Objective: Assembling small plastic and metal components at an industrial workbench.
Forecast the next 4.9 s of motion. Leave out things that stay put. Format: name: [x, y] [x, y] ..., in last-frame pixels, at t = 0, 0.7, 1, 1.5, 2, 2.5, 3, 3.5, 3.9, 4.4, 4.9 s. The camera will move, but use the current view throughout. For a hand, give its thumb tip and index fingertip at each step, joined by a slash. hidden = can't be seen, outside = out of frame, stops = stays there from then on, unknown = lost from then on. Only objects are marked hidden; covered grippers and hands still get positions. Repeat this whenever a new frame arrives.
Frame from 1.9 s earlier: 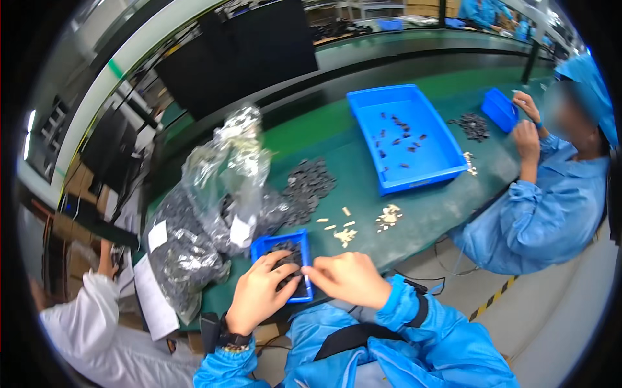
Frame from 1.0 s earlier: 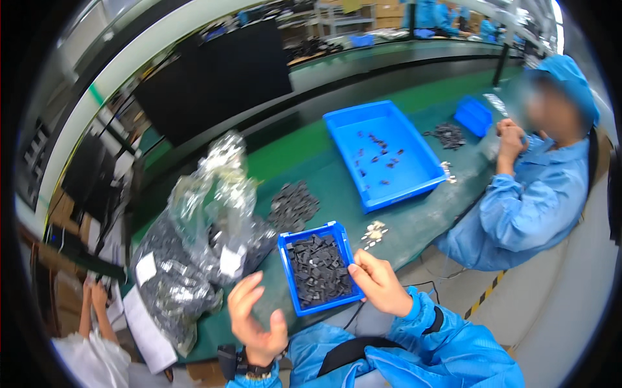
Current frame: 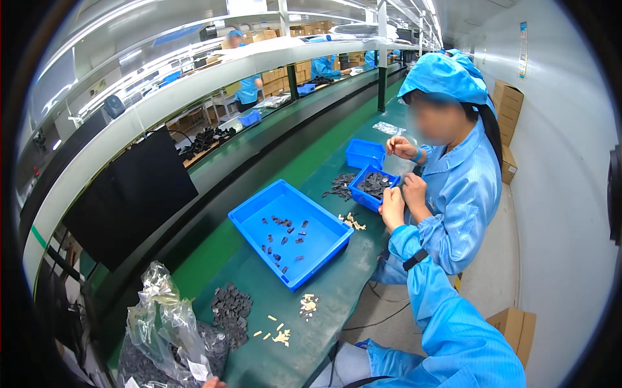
small blue bin of dark plastic parts: [375, 187] [339, 154] stops
partly filled clear plastic bag with white label: [171, 335] [176, 337] [111, 346] [96, 365] [100, 358] stops
tiny black adhesive strip: hidden hidden hidden hidden hidden hidden hidden [293, 317] [288, 331] [286, 337] [284, 337]
left hand: outside/[214, 381] [178, 339]/[166, 332] [69, 345]/[73, 344] [110, 378]/[93, 371] unknown
right hand: [386, 186]/[385, 196] [386, 209]/[384, 209] [367, 247]/[366, 243] [337, 300]/[335, 297] [321, 309]/[318, 304] [315, 309]/[313, 305] [303, 310]/[303, 306] [298, 315]/[293, 304] [292, 331]/[287, 322] [290, 338]/[290, 341] [286, 339]/[286, 338]

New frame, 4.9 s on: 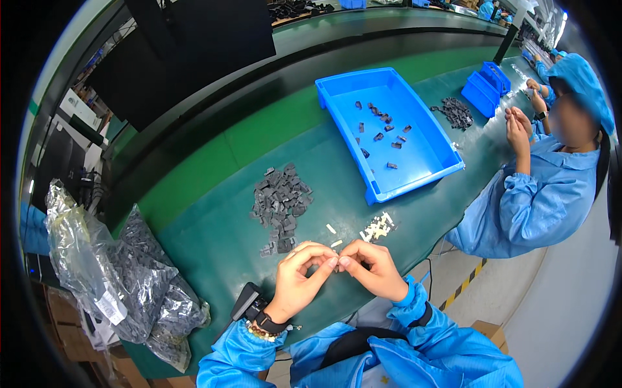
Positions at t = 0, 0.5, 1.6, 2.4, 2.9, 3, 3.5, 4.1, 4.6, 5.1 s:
tiny black adhesive strip: [338, 258] [337, 254] [341, 246] [340, 258] [338, 262] [337, 265] [341, 267] [350, 279] stops
left hand: [333, 262]/[334, 255] [333, 260]/[334, 253] [316, 247]/[318, 244] [330, 264]/[330, 258] [330, 261]/[330, 254] [327, 260]/[327, 253] [336, 266]/[333, 260] [346, 278]/[338, 273] stops
right hand: [340, 262]/[339, 259] [343, 257]/[342, 250] [348, 246]/[349, 244] [345, 262]/[347, 257] [341, 267]/[343, 261] [341, 270]/[343, 264] [345, 271]/[346, 267] [347, 273]/[349, 271] unknown

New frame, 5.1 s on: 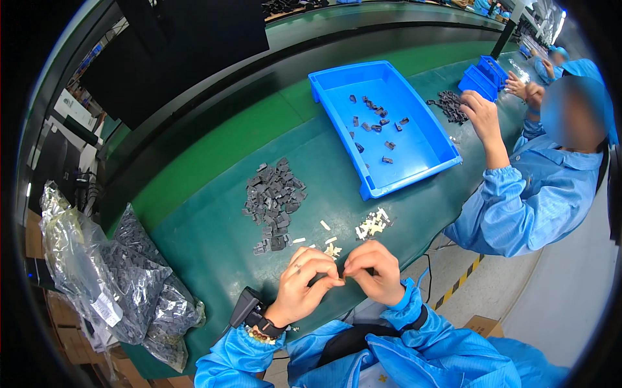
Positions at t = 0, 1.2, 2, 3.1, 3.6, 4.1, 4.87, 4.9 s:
tiny black adhesive strip: [343, 277] [348, 244] [335, 252] [326, 259] [325, 260] [321, 255] [309, 252] [309, 251]
small dark gray plastic housing: hidden hidden [319, 258] [319, 265] [319, 265] [315, 262] [305, 256] [304, 256]
left hand: [342, 280]/[333, 273] [267, 226]/[264, 222] [315, 260]/[311, 256] [315, 267]/[309, 263] [316, 267]/[308, 264] [312, 267]/[305, 264] [302, 259]/[296, 258] [302, 259]/[296, 257]
right hand: [343, 273]/[345, 272] [346, 250]/[348, 245] [335, 259]/[335, 255] [328, 267]/[335, 262] [327, 267]/[334, 262] [322, 264]/[322, 257] [315, 259]/[311, 248] [315, 258]/[311, 248]

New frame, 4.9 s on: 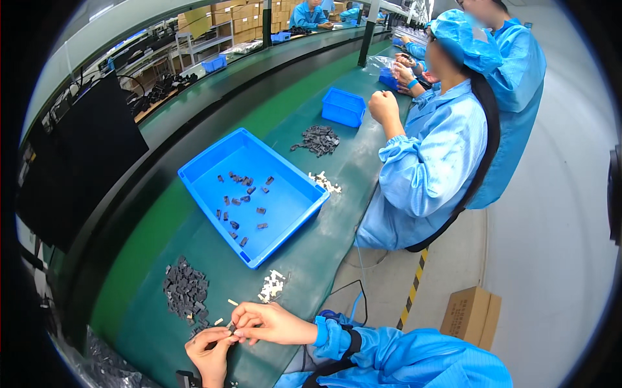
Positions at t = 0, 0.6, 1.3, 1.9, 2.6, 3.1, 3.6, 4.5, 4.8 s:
tiny black adhesive strip: [232, 327] [237, 329] [241, 331] [250, 336] hidden hidden hidden hidden hidden
small dark gray plastic housing: [231, 332] [236, 333] [240, 336] [249, 341] [250, 336] [250, 336] [272, 247] hidden hidden
left hand: [233, 335]/[226, 335] [229, 333]/[224, 333] [238, 336]/[231, 335] [244, 340]/[241, 338] [241, 336]/[239, 334] [246, 337]/[243, 335] [241, 325]/[234, 320] [242, 326]/[240, 323] [242, 325]/[240, 322]
right hand: [239, 331]/[233, 323] [241, 336]/[236, 328] [244, 336]/[243, 335] [252, 341]/[251, 340] [259, 338]/[255, 328] [256, 339]/[248, 328] [274, 254]/[275, 244] [277, 297]/[276, 291] [273, 301]/[269, 296]

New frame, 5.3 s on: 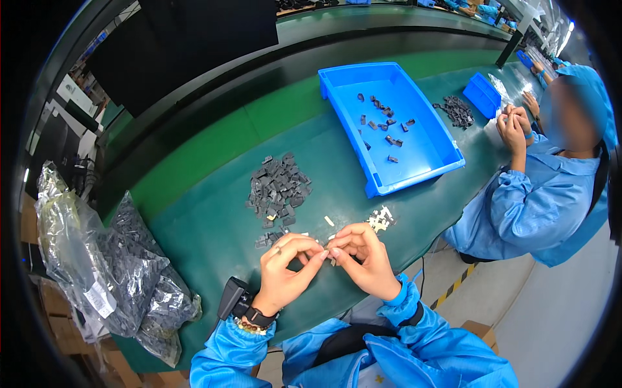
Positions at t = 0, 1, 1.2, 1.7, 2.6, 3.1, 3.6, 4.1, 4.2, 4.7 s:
tiny black adhesive strip: [328, 252] [316, 250] [318, 247] [342, 234] [344, 238] [332, 253] [326, 248] [322, 252] [324, 251] [346, 262]
left hand: [322, 253]/[319, 246] [312, 257]/[310, 255] [308, 254]/[307, 251] [358, 178]/[356, 174] [318, 251]/[322, 244] [319, 252]/[322, 243] [316, 253]/[318, 248] [316, 253]/[319, 247] [317, 252]/[322, 245] [341, 269]/[333, 262]
right hand: [333, 253]/[336, 237] [325, 258]/[327, 245] [327, 256]/[328, 241] [347, 234]/[351, 222] [349, 240]/[349, 228] [340, 254]/[339, 238] [337, 248]/[329, 236] [326, 257]/[329, 249] [328, 256]/[331, 249] [344, 259]/[338, 257]

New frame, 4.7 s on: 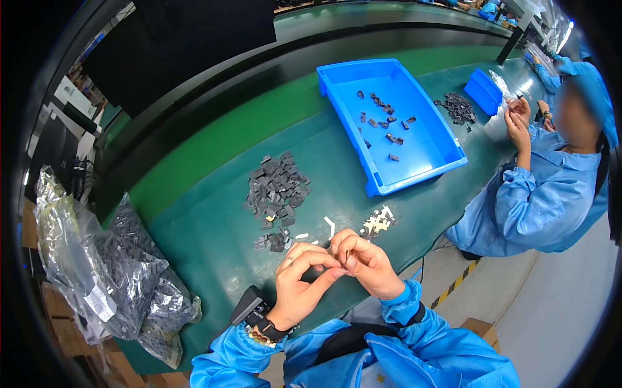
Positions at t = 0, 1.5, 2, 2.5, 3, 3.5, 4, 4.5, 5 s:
tiny black adhesive strip: [346, 264] [342, 278] [358, 250] [362, 233] [359, 235] stops
left hand: [341, 270]/[333, 264] [339, 277]/[331, 274] [339, 271]/[330, 266] [286, 238]/[280, 231] [278, 238]/[275, 229] [278, 239]/[273, 230] [280, 231]/[277, 226] [284, 242]/[279, 233] [275, 230]/[277, 226]
right hand: [345, 261]/[338, 259] [338, 277]/[340, 270] [355, 250]/[359, 245] [359, 241]/[363, 235] [356, 243]/[359, 237] stops

